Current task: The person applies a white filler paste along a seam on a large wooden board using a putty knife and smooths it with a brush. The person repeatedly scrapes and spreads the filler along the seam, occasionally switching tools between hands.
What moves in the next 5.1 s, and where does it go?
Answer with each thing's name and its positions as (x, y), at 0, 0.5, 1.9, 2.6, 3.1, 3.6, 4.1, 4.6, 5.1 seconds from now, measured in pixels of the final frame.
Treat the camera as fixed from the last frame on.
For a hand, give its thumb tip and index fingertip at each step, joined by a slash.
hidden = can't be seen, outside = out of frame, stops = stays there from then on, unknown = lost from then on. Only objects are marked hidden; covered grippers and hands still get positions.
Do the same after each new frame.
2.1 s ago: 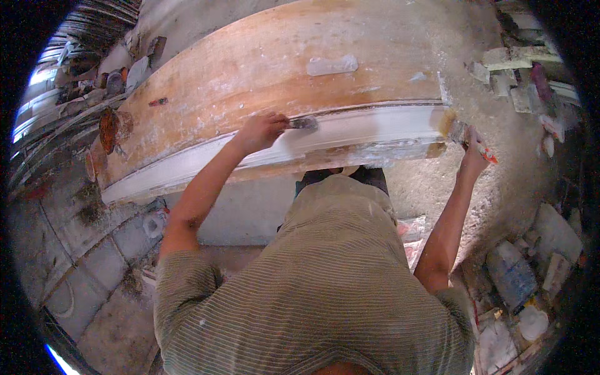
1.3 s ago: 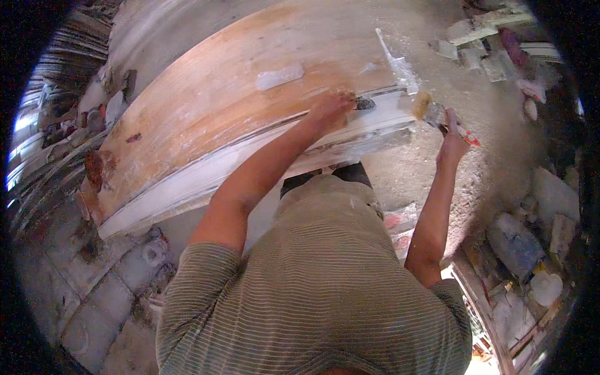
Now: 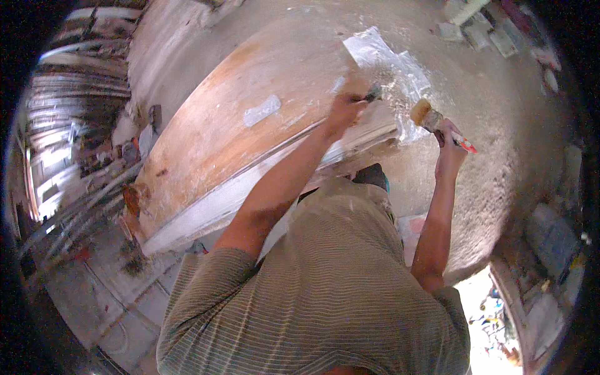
metal putty knife: (367, 96) (213, 172) (192, 213) (217, 186) (200, 200) (216, 190) (195, 198) (250, 159) (189, 236)
paintbrush with red-tipped handle: (439, 125) (270, 135) (337, 121) (320, 197) (289, 233) (277, 229) (246, 213) (219, 194) (356, 119)
left hand: (367, 106)/(365, 104) (220, 180)/(215, 178) (197, 212)/(193, 207) (214, 195)/(213, 188) (194, 205)/(196, 201) (211, 196)/(214, 191) (193, 204)/(194, 201) (244, 168)/(245, 158) (192, 244)/(192, 241)
right hand: (445, 124)/(445, 121) (269, 133)/(274, 133) (334, 124)/(338, 119) (305, 211)/(313, 205) (275, 245)/(284, 240) (265, 241)/(273, 236) (243, 221)/(247, 216) (219, 192)/(219, 189) (342, 131)/(350, 119)

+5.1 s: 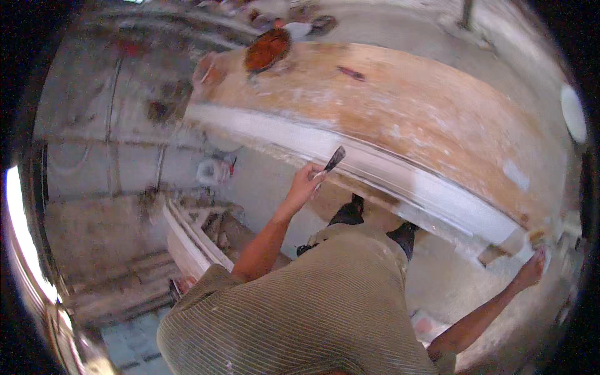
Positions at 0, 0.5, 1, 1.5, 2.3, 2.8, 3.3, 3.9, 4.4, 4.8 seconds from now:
metal putty knife: (331, 164) (262, 166) (219, 181) (193, 150) (196, 103) (192, 105) stops
paintbrush with red-tipped handle: (540, 249) (284, 138) (242, 120) (214, 100) (197, 105) stops
left hand: (325, 177)/(323, 173) (260, 179)/(261, 177) (219, 189)/(220, 189) (193, 154)/(194, 153) (196, 107)/(200, 106) (205, 119)/(204, 109) (204, 118)/(204, 109) (208, 120)/(210, 111) (207, 120)/(207, 109) (211, 120)/(212, 110)
right hand: (537, 250)/(542, 248) (291, 136)/(292, 133) (247, 117)/(250, 115) (214, 93)/(218, 95) (195, 111)/(198, 102) (192, 105)/(193, 104) stops

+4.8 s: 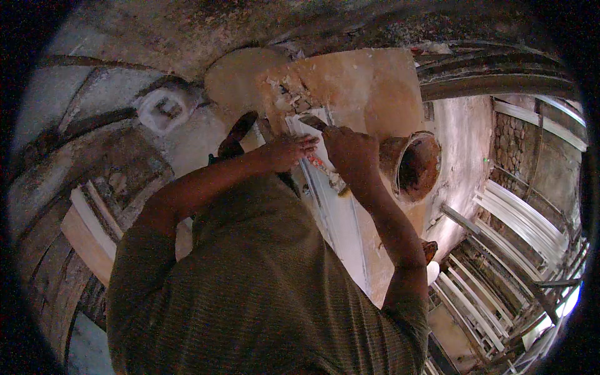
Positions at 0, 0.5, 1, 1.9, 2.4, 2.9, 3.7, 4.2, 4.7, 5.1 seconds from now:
metal putty knife: (319, 126) (316, 117) (317, 118) (325, 110) (329, 113) (303, 128) (326, 112) (311, 136) (305, 130) (306, 136)
left hand: (296, 161)/(315, 148) (295, 159)/(314, 146) (295, 159)/(314, 148) (294, 159)/(314, 148) (295, 157)/(315, 146) (302, 161)/(308, 152) (295, 145)/(295, 135) (302, 104)/(294, 100) (301, 109)/(296, 100) (302, 112)/(299, 97)
right hand: (330, 136)/(336, 138) (327, 124)/(333, 125) (325, 130)/(332, 131) (328, 120)/(336, 119) (334, 121)/(341, 122) (316, 143)/(316, 140) (334, 130)/(339, 124) (311, 153)/(318, 144) (296, 149)/(312, 141) (309, 153)/(312, 145)

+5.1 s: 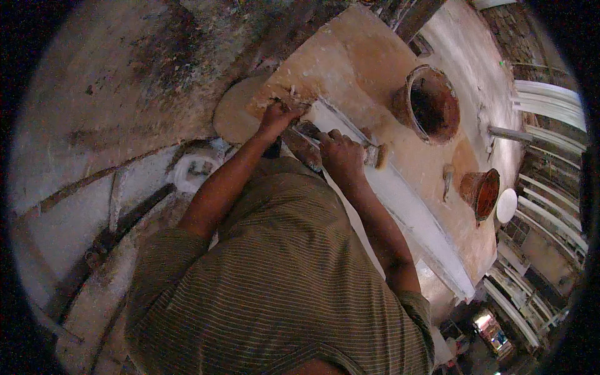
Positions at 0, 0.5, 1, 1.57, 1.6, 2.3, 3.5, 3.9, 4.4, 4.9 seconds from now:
metal putty knife: (314, 134) (312, 133) (316, 130) (309, 126) (309, 126) (330, 137) (349, 130) (326, 118) (300, 116) (313, 123)
left hand: (302, 115)/(293, 104) (303, 117)/(300, 108) (289, 115)/(287, 114) (274, 124)/(274, 122) (270, 123)/(271, 121) (296, 84)/(293, 81) (288, 110)/(283, 103) (273, 112)/(269, 108) (213, 187)/(209, 183) (209, 243)/(205, 240)
right hand: (325, 147)/(324, 138) (321, 149)/(320, 141) (327, 147)/(322, 137) (319, 146)/(316, 137) (319, 146)/(315, 137) (334, 154)/(334, 149) (352, 150)/(361, 135) (339, 134)/(336, 125) (317, 112)/(311, 112) (330, 131)/(326, 125)

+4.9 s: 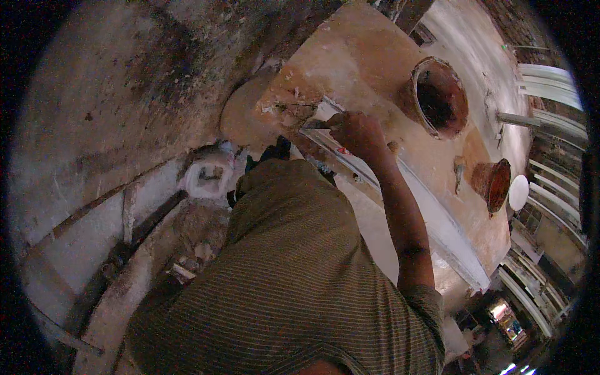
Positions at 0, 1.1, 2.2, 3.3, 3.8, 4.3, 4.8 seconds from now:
metal putty knife: (322, 125) (348, 135) (347, 118) (316, 104) (306, 94) (319, 105) (360, 131)
paintbrush with red-tipped handle: (388, 149) (388, 149) (388, 149) (426, 215) (416, 238) (433, 232) (435, 205)
left hand: (224, 247)/(220, 244) (211, 214)/(205, 206) (313, 137)/(316, 128) (300, 101)/(311, 95) (294, 92)/(308, 89) (309, 103)/(316, 100) (352, 129)/(358, 122)
right hand: (338, 133)/(335, 126) (362, 148)/(362, 139) (346, 150)/(354, 132) (421, 214)/(421, 215) (410, 239)/(410, 239) (422, 232)/(423, 233) (407, 188)/(408, 186)

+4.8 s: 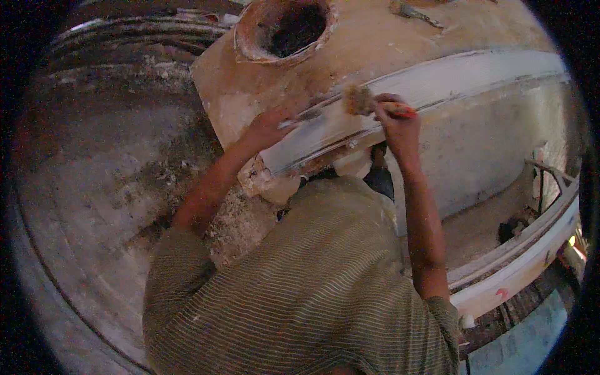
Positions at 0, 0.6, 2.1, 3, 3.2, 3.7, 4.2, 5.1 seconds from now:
metal putty knife: (302, 119) (246, 153) (249, 144) (289, 120) (308, 118) (261, 133) (257, 139) (245, 156)
paintbrush with red-tipped handle: (375, 104) (385, 94) (389, 107) (332, 113) (329, 106) (291, 120) (276, 128) (316, 129)
left hand: (294, 128)/(293, 118) (239, 164)/(237, 158) (247, 153)/(241, 149) (284, 149)/(287, 137) (265, 188)/(266, 177) (270, 217)/(271, 208) (266, 228)/(266, 220) (249, 178)/(246, 165)
right hand: (375, 106)/(377, 101) (385, 95)/(386, 91) (391, 109)/(396, 100) (318, 130)/(301, 111) (324, 124)/(320, 116) (267, 135)/(270, 130) (271, 140)/(268, 133) (345, 118)/(346, 112)

